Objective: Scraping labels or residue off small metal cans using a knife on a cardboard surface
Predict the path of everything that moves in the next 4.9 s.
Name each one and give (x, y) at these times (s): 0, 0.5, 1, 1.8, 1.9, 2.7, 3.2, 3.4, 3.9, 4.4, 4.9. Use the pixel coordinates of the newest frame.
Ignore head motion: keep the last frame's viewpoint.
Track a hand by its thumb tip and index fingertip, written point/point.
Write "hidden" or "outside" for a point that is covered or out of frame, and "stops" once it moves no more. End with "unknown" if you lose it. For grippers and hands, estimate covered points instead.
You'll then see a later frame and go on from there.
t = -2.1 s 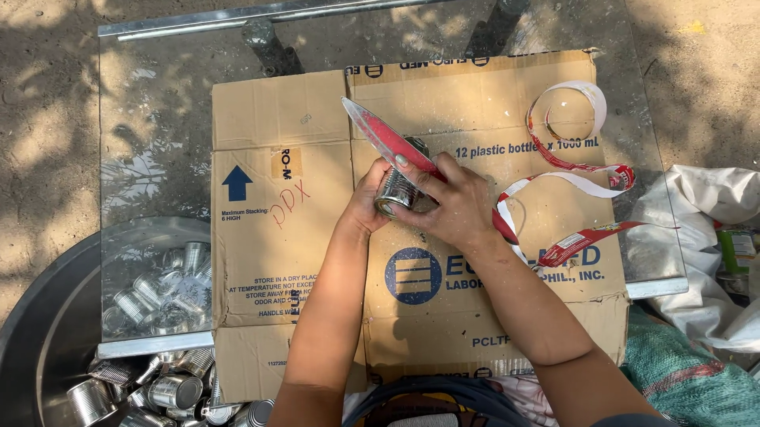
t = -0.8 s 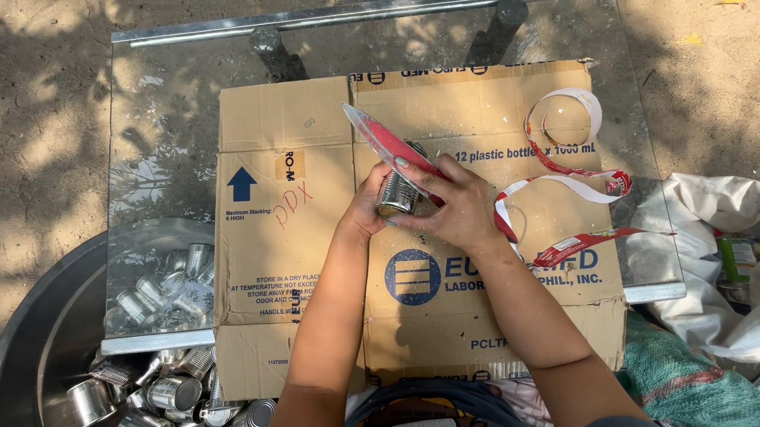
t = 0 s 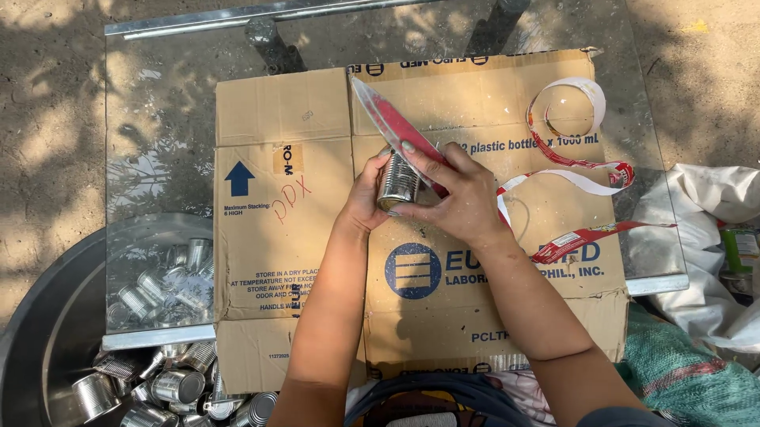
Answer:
red kitchen knife: (425, 157) (424, 163) (424, 165) (421, 178) (423, 175) (421, 179) (421, 176) (418, 179) stops
left hand: (389, 149)/(404, 158) (392, 153)/(399, 163) (392, 156)/(401, 164) (392, 164)/(398, 161) (395, 160)/(401, 160) (395, 166)/(399, 159) (391, 160)/(402, 158) (389, 158)/(401, 155) (396, 157)/(404, 153) stops
right hand: (393, 207)/(405, 148) (389, 206)/(398, 162) (394, 206)/(405, 170) (392, 204)/(397, 180) (395, 203)/(399, 177) (394, 204)/(400, 184) (393, 203)/(394, 176) (393, 201)/(392, 180) stops

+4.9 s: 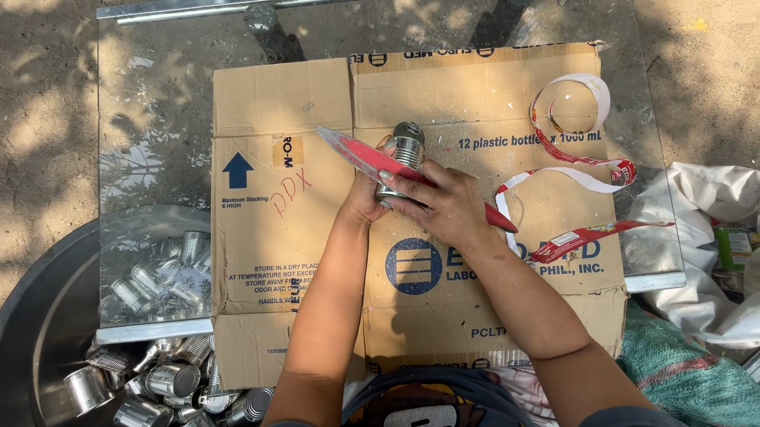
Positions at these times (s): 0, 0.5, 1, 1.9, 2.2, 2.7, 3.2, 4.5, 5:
small ribbed tin can with open pull-tab lid: (399, 167) (406, 166) (407, 168) (402, 169) (399, 165) (406, 174) (398, 187) (403, 173) (402, 172)
red kitchen knife: (414, 178) (421, 171) (424, 168) (489, 141) (489, 161) (492, 145) (462, 162) (420, 172) (416, 178)
left hand: (393, 152)/(403, 145) (392, 156)/(400, 148) (391, 156)/(398, 145) (383, 152)/(393, 134) (381, 150)/(390, 128) (382, 149)/(412, 129) (390, 163)/(404, 141) (399, 155)/(406, 154) (397, 148)/(400, 150)
right hand: (390, 197)/(387, 177) (392, 199)/(391, 173) (394, 199)/(399, 168) (433, 156)/(435, 136) (418, 169)/(417, 145) (475, 158)/(487, 120) (466, 162)/(457, 127) (396, 212)/(397, 178) (396, 208)/(396, 185)

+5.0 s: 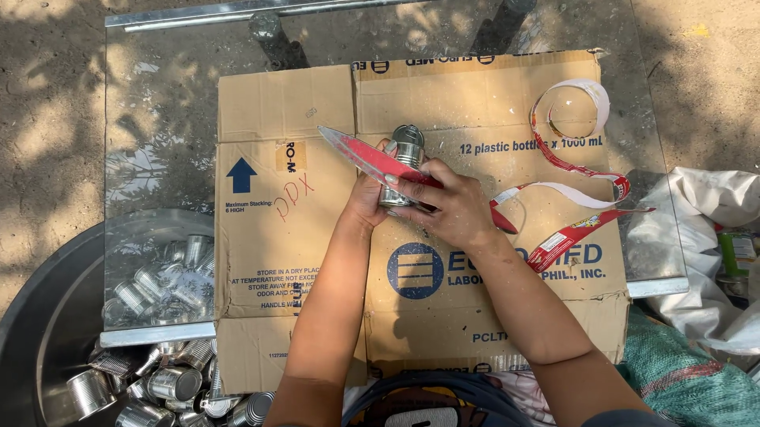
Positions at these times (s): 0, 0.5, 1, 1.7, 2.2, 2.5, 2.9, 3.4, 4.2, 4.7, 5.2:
small ribbed tin can with open pull-tab lid: (401, 173) (404, 174) (403, 174) (405, 171) (403, 174) (403, 172) (411, 166) (422, 177) (393, 169) (404, 172) (403, 168)
red kitchen knife: (416, 178) (418, 178) (415, 184) (421, 175) (443, 159) (466, 157) (475, 165) (475, 165) (468, 164) (429, 155) (415, 169)
left hand: (397, 149)/(400, 151) (398, 144)/(403, 146) (398, 145)/(404, 138) (402, 143)/(403, 149) (383, 141)/(403, 146) (386, 144)/(403, 128) (395, 151)/(400, 123) (410, 165)/(414, 132) (371, 132)/(410, 136) (390, 142)/(409, 149) (394, 152)/(407, 152)
right hand: (395, 209)/(396, 185) (395, 211)/(396, 186) (393, 213)/(391, 190) (397, 208)/(396, 181) (438, 168)/(426, 152) (455, 150)/(450, 132) (411, 166)/(420, 124) (440, 149)/(424, 141) (462, 161)/(471, 151) (407, 197)/(407, 168) (395, 200)/(391, 176)

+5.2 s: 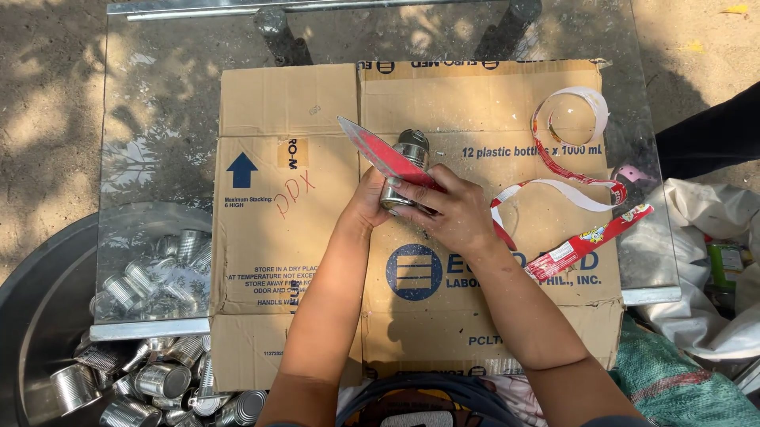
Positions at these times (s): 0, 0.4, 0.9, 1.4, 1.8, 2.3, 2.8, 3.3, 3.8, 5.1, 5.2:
small ribbed tin can with open pull-tab lid: (404, 177) (404, 175) (405, 174) (407, 172) (408, 178) (407, 178) (413, 166) (422, 174) (421, 175) (409, 171) (402, 171)
red kitchen knife: (418, 179) (421, 182) (421, 181) (448, 157) (476, 145) (445, 167) (479, 164) (486, 178) stops
left hand: (396, 160)/(408, 161) (394, 165)/(404, 162) (398, 164)/(407, 163) (391, 143)/(410, 147) (399, 150)/(416, 148) (396, 153)/(412, 154) (396, 152)/(405, 129) (416, 163)/(418, 141) (417, 163)/(416, 141) (399, 153)/(405, 147) (388, 146)/(404, 146)
right hand: (398, 209)/(394, 185) (397, 206)/(391, 187) (397, 209)/(394, 189) (440, 169)/(424, 152) (471, 154)/(455, 131) (441, 172)/(420, 156) (456, 146)/(459, 125) (444, 153)/(435, 133) (423, 164)/(432, 133) (456, 154)/(449, 131) (476, 148)/(490, 118)

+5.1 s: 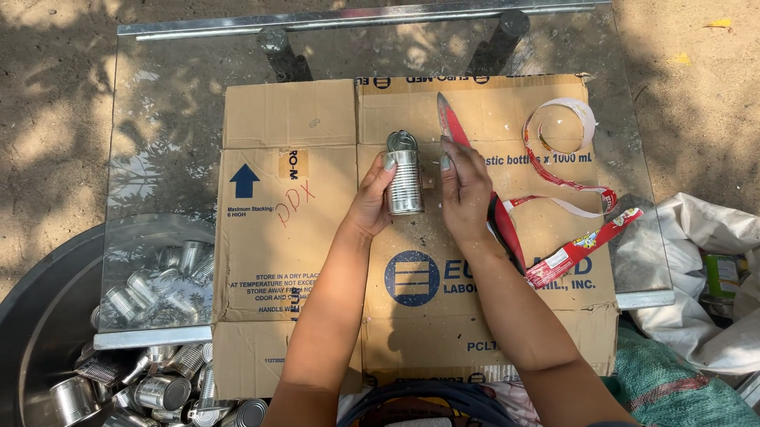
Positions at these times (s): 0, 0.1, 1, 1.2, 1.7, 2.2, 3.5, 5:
small ribbed tin can with open pull-tab lid: (404, 180) (397, 180) (403, 189) (406, 194) stops
red kitchen knife: (481, 184) (476, 179) (442, 171) (443, 168) (447, 173) (452, 174) (441, 180) (486, 179)
left hand: (393, 163)/(399, 157) (383, 156)/(398, 156) (393, 153)/(415, 162) (396, 166)/(412, 165) (391, 164)/(408, 171) (396, 166)/(409, 167) (397, 160)/(410, 164) (393, 156)/(416, 159)
right hand: (448, 162)/(440, 140) (466, 156)/(478, 127) (442, 171)/(424, 151) (440, 173)/(420, 154) (441, 176)/(419, 162) (448, 172)/(428, 159) (437, 185)/(412, 175) (457, 159)/(452, 156)

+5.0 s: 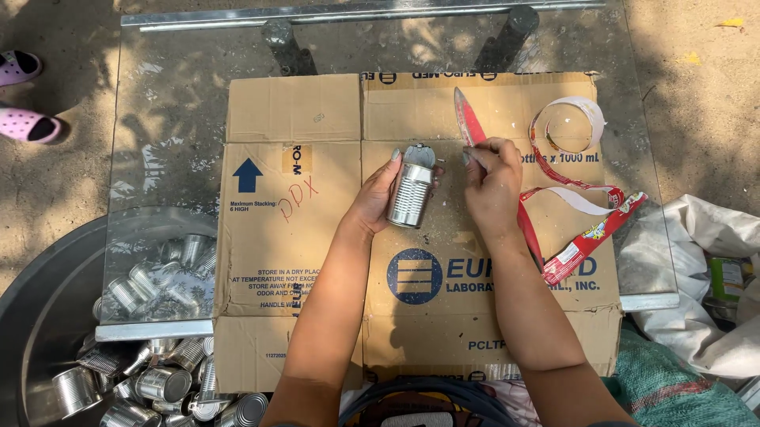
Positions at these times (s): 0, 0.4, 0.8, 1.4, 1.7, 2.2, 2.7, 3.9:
small ribbed tin can with open pull-tab lid: (411, 195) (411, 190) (405, 190) (416, 192) (370, 211) (177, 387) (122, 371) (122, 371)
left hand: (401, 151)/(423, 155) (391, 156)/(409, 151) (401, 163)/(401, 139) (407, 152)/(402, 147) (343, 177)/(347, 178) (192, 387)/(170, 378) (195, 358)/(198, 354) (193, 331)/(172, 328)
right hand: (464, 157)/(459, 154) (404, 185)/(425, 143) (414, 179)/(435, 137) (447, 161)/(450, 151) (390, 219)/(389, 183) (207, 386)/(193, 349) (235, 341)/(234, 314) (283, 318)/(278, 301)

